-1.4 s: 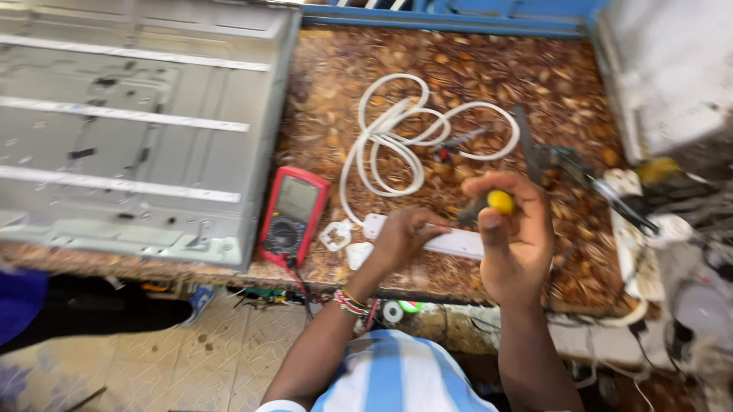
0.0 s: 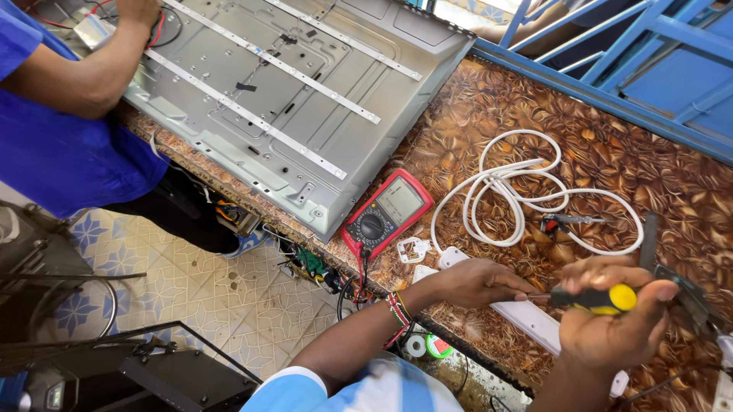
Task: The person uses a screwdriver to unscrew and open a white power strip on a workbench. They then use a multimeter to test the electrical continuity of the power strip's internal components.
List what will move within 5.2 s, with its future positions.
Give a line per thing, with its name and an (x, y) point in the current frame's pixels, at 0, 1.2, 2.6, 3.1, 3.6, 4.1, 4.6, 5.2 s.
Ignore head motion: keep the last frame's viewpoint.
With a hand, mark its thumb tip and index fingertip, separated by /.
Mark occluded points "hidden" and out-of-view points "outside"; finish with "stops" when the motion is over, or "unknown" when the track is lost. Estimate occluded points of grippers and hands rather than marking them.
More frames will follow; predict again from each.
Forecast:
yellow and black screwdriver: (578, 299) (570, 295) (582, 287) (605, 285) (615, 289) (627, 294) (618, 294) (615, 279)
white power strip with cord: (530, 320) (530, 320) (530, 320) (543, 319) (556, 322) stops
left hand: (524, 300)/(544, 297) (537, 302)/(544, 300) (522, 297)/(525, 288) (486, 303)/(499, 273) (512, 294)/(521, 314) (506, 298)/(511, 320) (522, 315)/(525, 335) (524, 322)/(525, 342)
right hand: (666, 291)/(598, 289) (634, 309)/(601, 279) (542, 292)/(537, 283) (566, 291)/(554, 282) (568, 292)/(564, 281) (575, 291)/(568, 283) (566, 294)/(560, 283) (568, 297)/(560, 285)

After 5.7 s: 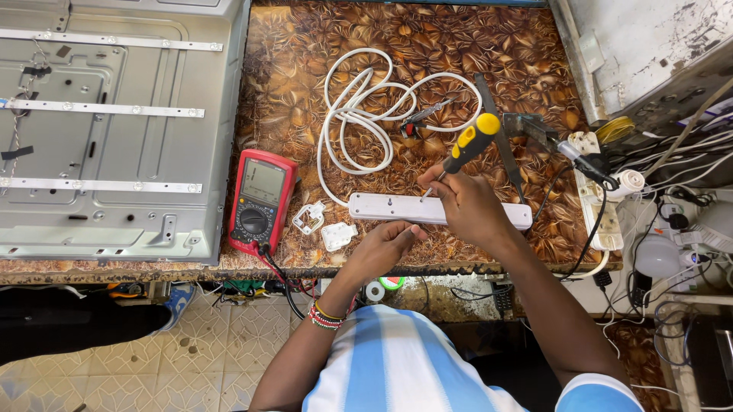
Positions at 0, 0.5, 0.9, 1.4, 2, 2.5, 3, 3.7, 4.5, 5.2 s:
yellow and black screwdriver: (462, 153) (458, 148) (468, 154) (468, 152) (464, 157) (459, 154) (472, 148) (490, 159) (494, 183) (418, 179)
left hand: (414, 225)/(426, 241) (412, 224)/(422, 240) (413, 223)/(423, 238) (413, 225)/(423, 238) (413, 226)/(423, 239) (414, 225)/(423, 237) (415, 225)/(425, 239) (383, 204)/(384, 235) (358, 195)/(373, 212) (393, 162)/(406, 176)
right hand: (434, 186)/(424, 182) (431, 186)/(422, 182) (433, 185)/(424, 175) (437, 182)/(427, 174) (435, 191)/(424, 182) (428, 187)/(426, 178) (440, 179)/(434, 177) (448, 195)/(419, 164) (555, 169)/(483, 161) (420, 164)/(406, 156)

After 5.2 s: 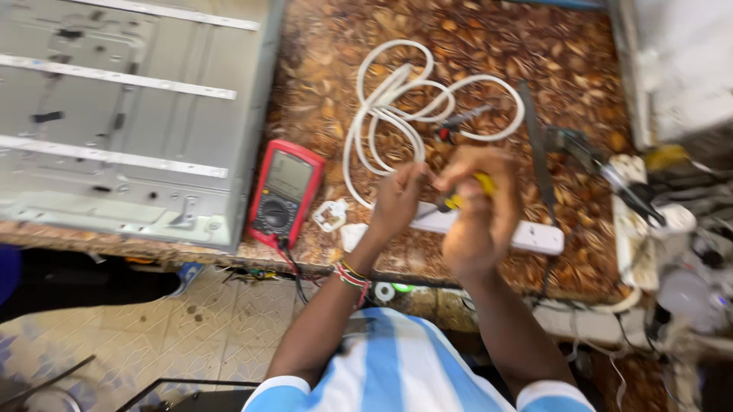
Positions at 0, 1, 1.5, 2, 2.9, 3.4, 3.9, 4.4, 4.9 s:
yellow and black screwdriver: (458, 198) (448, 184) (460, 195) (454, 190) (464, 200) (463, 206) (466, 194) (462, 196) (469, 182)
left hand: (424, 167)/(436, 183) (426, 183)/(417, 207) (432, 183)/(419, 207) (429, 183)/(432, 199) (432, 212)/(446, 202) (451, 228)/(443, 216) (447, 228)/(457, 211) (448, 219)/(452, 209) (414, 220)/(407, 218)
right hand: (465, 183)/(448, 171) (458, 168)/(466, 157) (480, 196)/(481, 172) (487, 180)/(460, 163) (509, 161)/(455, 167) (439, 224)/(444, 241) (440, 225)/(423, 227) (436, 226)/(434, 240) (436, 213)/(427, 203)

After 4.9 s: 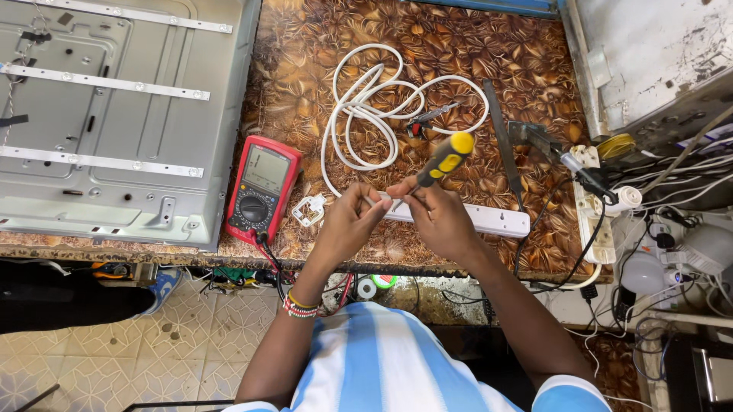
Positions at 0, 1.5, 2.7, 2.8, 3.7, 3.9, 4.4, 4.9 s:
yellow and black screwdriver: (436, 167) (374, 140) (374, 149) (370, 144) (373, 141) (378, 145) (368, 144) (377, 138)
white power strip with cord: (467, 216) (436, 211) (441, 216) stops
left hand: (388, 207)/(381, 206) (366, 188)/(362, 188) (367, 171)/(370, 163) (370, 171)/(365, 163) (378, 166)/(368, 160) (381, 170)/(365, 164) (381, 169)/(375, 169) (372, 165)/(366, 160)
right hand: (407, 198)/(399, 190) (368, 145)/(373, 112) (411, 125)/(367, 116) (401, 131)/(388, 98) (393, 156)/(383, 148) (371, 168)/(380, 174) (367, 170)/(378, 180) (364, 177)/(378, 182)

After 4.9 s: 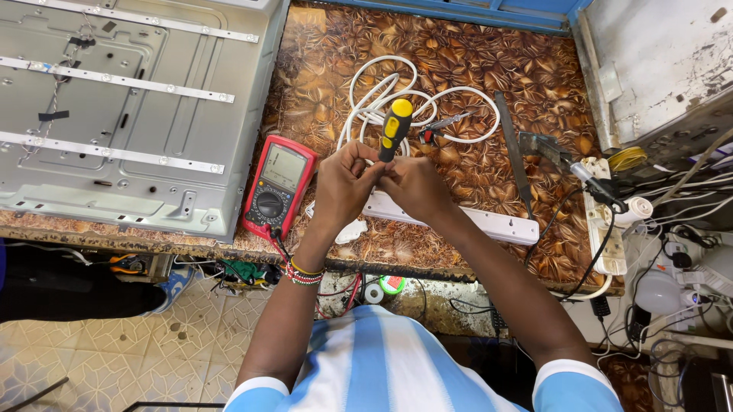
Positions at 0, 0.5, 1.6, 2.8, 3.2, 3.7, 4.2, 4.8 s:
yellow and black screwdriver: (391, 140) (403, 143) (390, 147) (412, 138) (483, 147) (403, 243) (415, 247) (416, 250)
left hand: (384, 165)/(379, 160) (351, 192)/(360, 196) (368, 220)/(372, 191) (374, 197)/(375, 188) (355, 174)/(360, 191) (466, 178)/(454, 188) (486, 144)/(481, 145) (510, 132)/(509, 138)
right hand: (376, 177)/(389, 183) (379, 172)/(369, 165) (376, 173)/(372, 177) (390, 170)/(379, 168) (461, 206)/(445, 199) (422, 260)/(415, 244) (433, 255)/(423, 249) (430, 260)/(423, 256)

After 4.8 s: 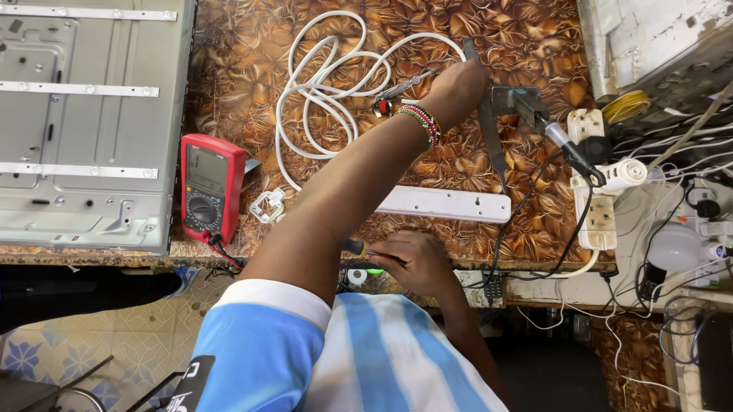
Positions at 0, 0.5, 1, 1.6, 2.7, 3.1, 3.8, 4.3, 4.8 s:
yellow and black screwdriver: (355, 247) (360, 246) (361, 245) (377, 243) (399, 94) (401, 104) stops
white power strip with cord: (418, 201) (418, 201) (418, 201) (418, 201) (412, 197) (410, 196) (403, 201) (416, 197) (419, 195)
white power strip cover: hidden hidden hidden hidden hidden hidden (376, 224) (395, 229) (394, 232)
left hand: (479, 88)/(479, 94) (482, 81)/(477, 96) (479, 39)/(469, 37) (481, 69)/(484, 67) (352, 219)/(352, 174) (347, 212)/(348, 176) (342, 208)/(349, 208) (355, 217)/(358, 205) (356, 230)/(358, 220)
right hand: (371, 257)/(367, 251) (372, 255)/(369, 249) (375, 254)/(373, 249) (379, 249)/(375, 244) (412, 119)/(417, 115) (373, 231)/(378, 178) (362, 205)/(353, 190) (396, 188)/(385, 191) (411, 181)/(401, 188)

